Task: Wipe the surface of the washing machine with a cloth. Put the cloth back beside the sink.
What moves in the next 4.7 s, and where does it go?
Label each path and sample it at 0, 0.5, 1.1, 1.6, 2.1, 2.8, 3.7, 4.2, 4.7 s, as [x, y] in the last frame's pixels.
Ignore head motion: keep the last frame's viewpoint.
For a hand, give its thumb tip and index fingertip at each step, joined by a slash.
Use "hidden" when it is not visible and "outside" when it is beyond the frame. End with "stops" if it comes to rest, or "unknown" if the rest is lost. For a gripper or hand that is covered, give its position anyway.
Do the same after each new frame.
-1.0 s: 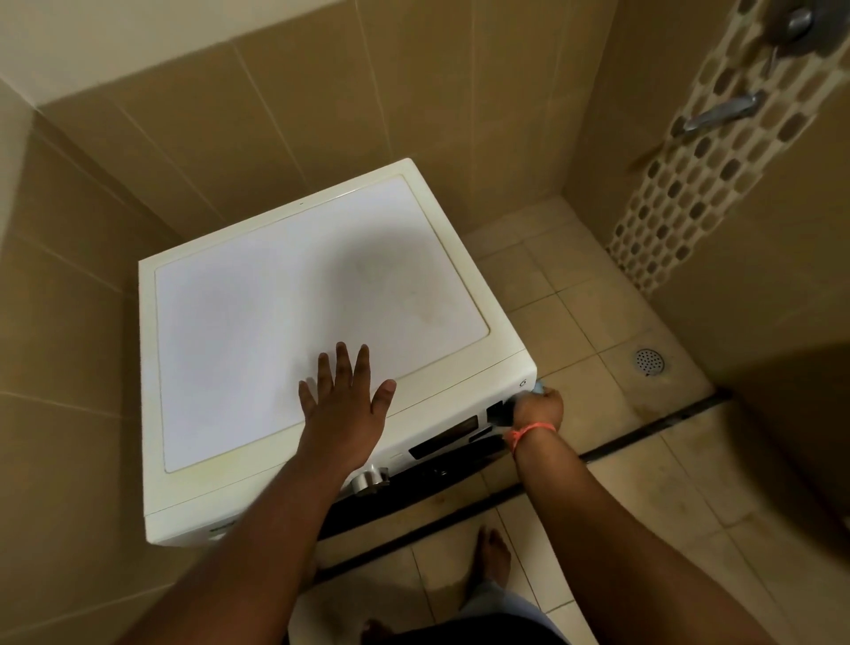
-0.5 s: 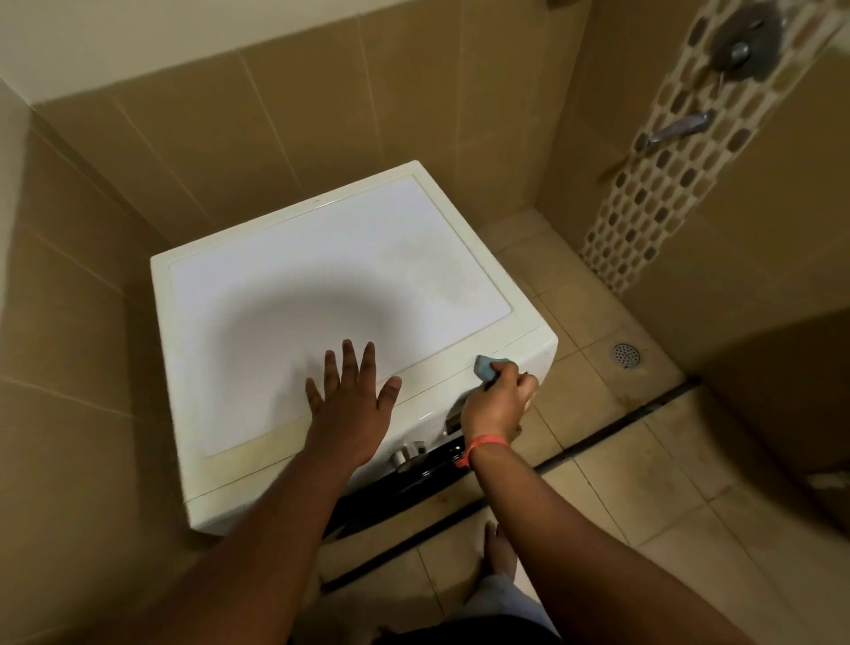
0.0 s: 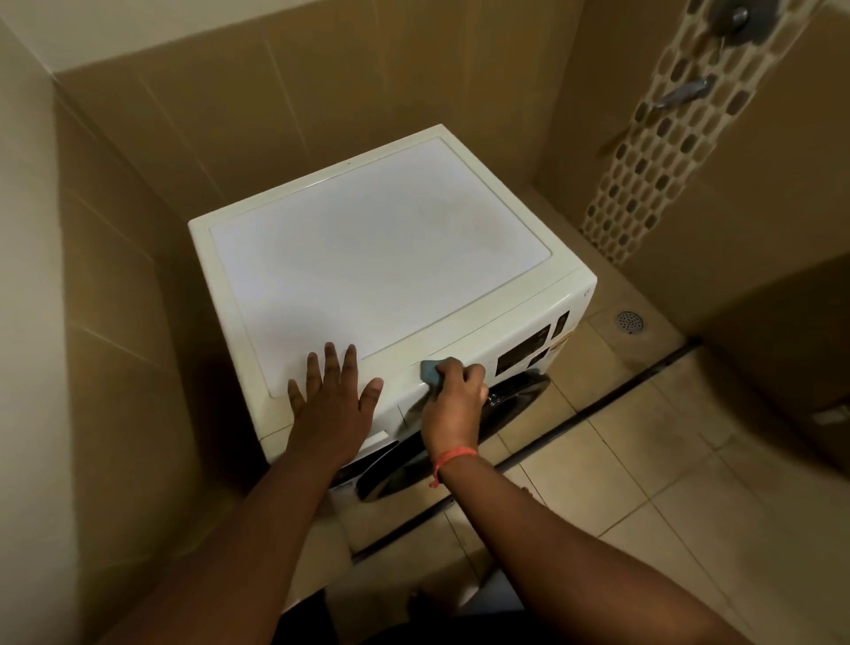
blue cloth: [433, 375] [442, 416] [449, 409] [473, 411] [423, 410] [414, 438] [662, 409] outside outside
left hand: [374, 381]/[347, 345] [379, 391]/[358, 348] [378, 396]/[356, 353] [370, 400]/[347, 358] [366, 402]/[342, 361] [392, 397]/[367, 358] [673, 363]/[649, 384] outside outside
right hand: [442, 395]/[435, 370] [462, 418]/[463, 407] [460, 405]/[468, 392] [487, 406]/[477, 390] [436, 410]/[423, 403] [425, 419]/[426, 408] [691, 375]/[699, 378] outside outside

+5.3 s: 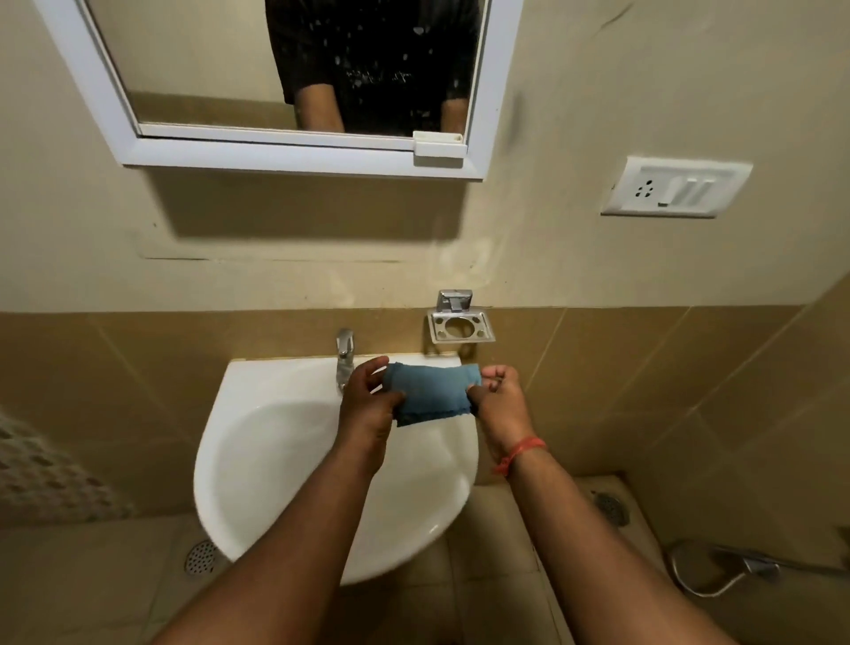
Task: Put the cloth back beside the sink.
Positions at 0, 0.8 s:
blue cloth: [433, 392] [457, 321]
left hand: [400, 398]/[389, 359] [421, 332]/[424, 308]
right hand: [471, 389]/[478, 372] [485, 324]/[482, 310]

